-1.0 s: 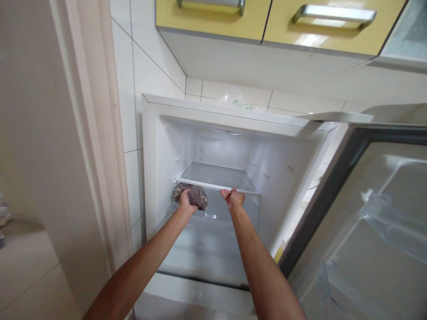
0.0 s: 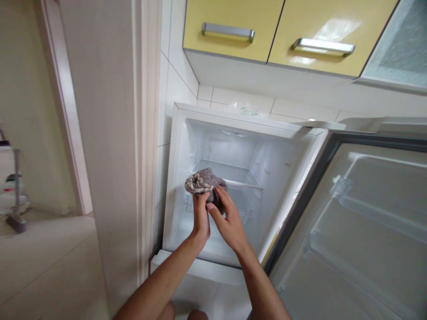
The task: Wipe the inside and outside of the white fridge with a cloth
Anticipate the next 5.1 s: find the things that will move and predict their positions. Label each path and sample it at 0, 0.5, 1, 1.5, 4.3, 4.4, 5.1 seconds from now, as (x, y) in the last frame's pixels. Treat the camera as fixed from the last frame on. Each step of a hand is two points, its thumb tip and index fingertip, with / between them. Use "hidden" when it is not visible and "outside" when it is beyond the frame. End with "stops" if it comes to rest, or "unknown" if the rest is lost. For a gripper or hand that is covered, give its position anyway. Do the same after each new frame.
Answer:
grey and cream patterned cloth: (207, 187) (215, 188) (233, 183) (244, 172) (204, 163) (204, 165) (226, 181)
left hand: (208, 191)/(207, 187) (194, 212)/(208, 189) (191, 208)/(201, 190) (170, 172)/(169, 168) (179, 177)/(171, 178) (179, 177)/(171, 177) (181, 177)/(173, 175)
right hand: (210, 205)/(212, 186) (203, 200)/(218, 180) (227, 184)/(236, 178) (243, 167)/(250, 165) (201, 159)/(202, 160) (200, 162)/(201, 162) (224, 174)/(225, 174)

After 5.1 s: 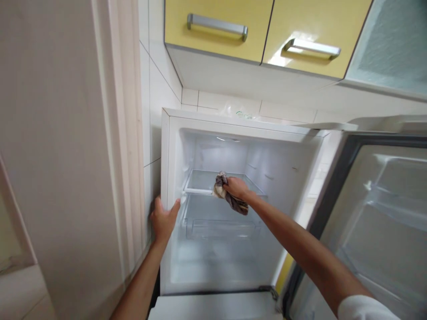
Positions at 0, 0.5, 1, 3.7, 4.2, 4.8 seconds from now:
grey and cream patterned cloth: (229, 193) (262, 184) (251, 167) hidden hidden (270, 246)
right hand: (225, 185)/(225, 185) (252, 179)/(252, 177) (236, 168)/(239, 165) unknown

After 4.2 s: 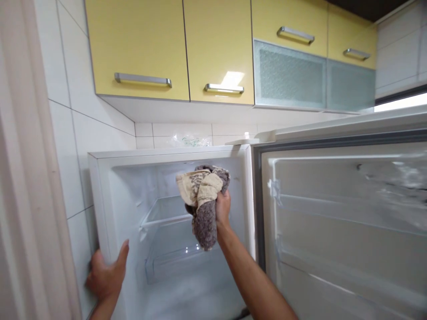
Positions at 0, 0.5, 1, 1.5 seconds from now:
grey and cream patterned cloth: hidden (213, 267) (209, 275) (172, 280)
left hand: (125, 241)/(106, 251) (120, 262)/(111, 263) outside outside/(147, 294)

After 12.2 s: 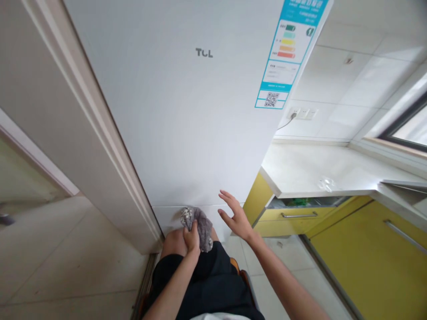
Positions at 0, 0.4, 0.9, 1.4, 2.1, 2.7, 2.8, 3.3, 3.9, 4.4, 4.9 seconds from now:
grey and cream patterned cloth: hidden (217, 201) (262, 196) (291, 171) (291, 176) (294, 180) stops
right hand: (220, 211)/(217, 197) (239, 232)/(234, 216) (247, 210)/(246, 201) (290, 176)/(291, 171) (277, 180)/(287, 170) (238, 225)/(236, 215) (221, 252)/(220, 236) (214, 260)/(219, 245) stops

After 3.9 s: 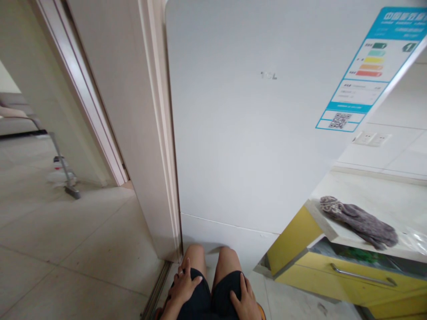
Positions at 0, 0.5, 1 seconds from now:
left hand: (196, 278)/(187, 260) (195, 276)/(186, 260) (193, 238)/(191, 232)

